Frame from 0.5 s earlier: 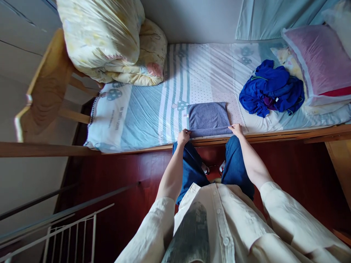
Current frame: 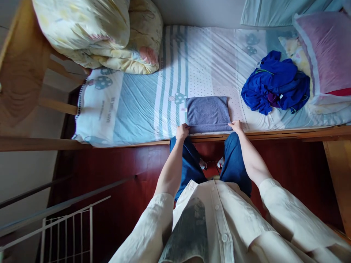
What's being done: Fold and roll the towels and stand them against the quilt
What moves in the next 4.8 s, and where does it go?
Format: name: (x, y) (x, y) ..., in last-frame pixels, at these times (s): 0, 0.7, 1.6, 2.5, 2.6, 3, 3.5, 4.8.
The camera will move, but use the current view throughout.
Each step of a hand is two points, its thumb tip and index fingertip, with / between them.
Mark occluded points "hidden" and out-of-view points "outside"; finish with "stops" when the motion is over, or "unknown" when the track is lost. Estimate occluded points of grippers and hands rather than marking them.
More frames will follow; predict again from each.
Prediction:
left hand: (188, 128)/(189, 127) (193, 135)/(195, 126) (189, 131)/(192, 128) (189, 122)/(188, 123) unknown
right hand: (226, 123)/(230, 127) (225, 129)/(224, 124) (228, 126)/(225, 123) (228, 119)/(229, 120) (228, 119)/(229, 121) (227, 122)/(231, 125) (226, 122)/(229, 124) (226, 126)/(221, 120)

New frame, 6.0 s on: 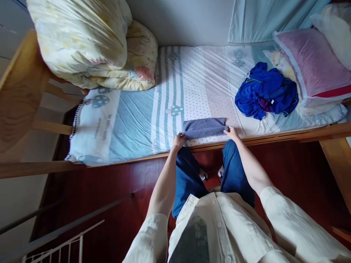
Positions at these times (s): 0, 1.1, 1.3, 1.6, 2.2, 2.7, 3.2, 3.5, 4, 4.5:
left hand: (185, 136)/(185, 135) (183, 138)/(182, 136) (183, 138)/(182, 136) (184, 138)/(182, 135) (191, 142)/(192, 132) (187, 140)/(192, 132) (184, 138)/(185, 131) stops
right hand: (223, 130)/(224, 130) (224, 132)/(226, 134) (223, 132)/(226, 134) (224, 132)/(225, 129) (218, 136)/(219, 131) (222, 134)/(220, 128) (224, 131)/(223, 127) stops

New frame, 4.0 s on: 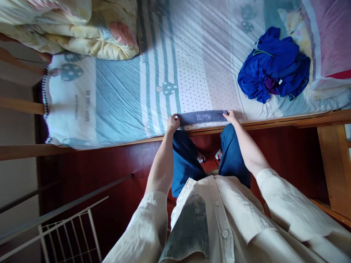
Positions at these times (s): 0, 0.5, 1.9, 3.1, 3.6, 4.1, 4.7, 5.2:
gray-blue towel: (203, 117) (203, 117) (199, 105) (62, 19) (62, 26) (68, 32) (74, 44) (74, 44)
left hand: (179, 118)/(179, 115) (180, 119)/(180, 116) (186, 99)/(184, 97) (112, 63)/(95, 55) (107, 68)/(91, 61) (109, 69)/(89, 59) (141, 108)/(143, 110) (173, 131)/(168, 127)
right hand: (222, 114)/(224, 115) (223, 115)/(225, 116) (197, 110)/(194, 93) (27, 14)/(32, 4) (31, 23)/(38, 11) unknown

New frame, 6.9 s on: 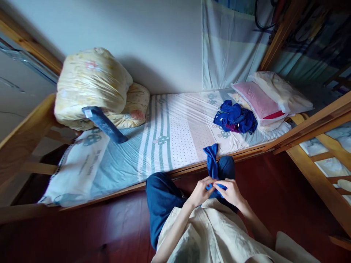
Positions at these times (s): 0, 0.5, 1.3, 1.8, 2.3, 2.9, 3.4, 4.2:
bright blue towel: (213, 168) (213, 184) (216, 189) (197, 188) (192, 185) (174, 176) (171, 194) (162, 133)
left hand: (215, 185)/(220, 184) (214, 188)/(218, 186) (157, 178)/(162, 176) (130, 197)/(132, 198) (103, 195)/(110, 194) (61, 205)/(76, 196) (60, 214)/(67, 212) (89, 151)/(89, 152)
right hand: (214, 185)/(211, 185) (217, 192)/(212, 192) (250, 184)/(245, 179) (262, 172)/(257, 172) (264, 167)/(260, 168) (260, 157)/(257, 159) (250, 157)/(249, 156) (220, 127)/(217, 126)

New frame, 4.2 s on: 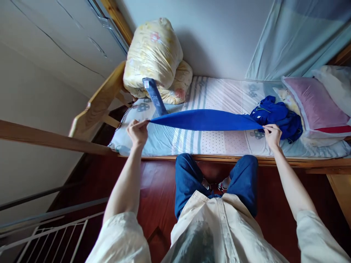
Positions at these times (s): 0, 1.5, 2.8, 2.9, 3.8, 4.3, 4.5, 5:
bright blue towel: (206, 120) (206, 134) (203, 135) (204, 135) (207, 133) stops
left hand: (147, 120)/(147, 120) (199, 140)/(197, 135) (198, 144)/(197, 137) (198, 144)/(197, 137) (198, 144)/(197, 137) (192, 141)/(193, 135) (181, 140)/(181, 134) (177, 139)/(175, 134)
right hand: (265, 128)/(260, 126) (225, 142)/(225, 137) (242, 138)/(242, 133) (244, 138)/(245, 133) (206, 139)/(208, 132) stops

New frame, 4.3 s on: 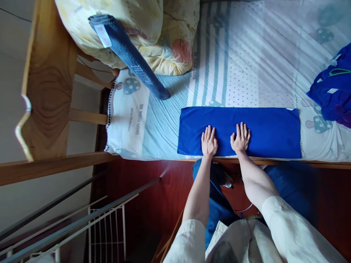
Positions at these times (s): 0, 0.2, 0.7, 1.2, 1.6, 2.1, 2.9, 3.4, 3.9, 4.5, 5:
left hand: (213, 138)/(213, 127) (197, 137)/(196, 127) (191, 137)/(188, 127) (202, 120)/(198, 110) (218, 126)/(214, 116) (226, 134)/(222, 124) (226, 134)/(223, 124) (226, 134)/(223, 124) (226, 143)/(220, 133) (241, 172)/(246, 162) (244, 164)/(241, 160)
right hand: (234, 135)/(236, 124) (233, 134)/(236, 124) (234, 134)/(236, 123) (233, 134)/(235, 124) (233, 134)/(235, 124) (231, 135)/(234, 123) (284, 119)/(289, 108) (290, 137)/(292, 126) (291, 140)/(294, 129) (309, 158)/(301, 149) (275, 139)/(268, 135)

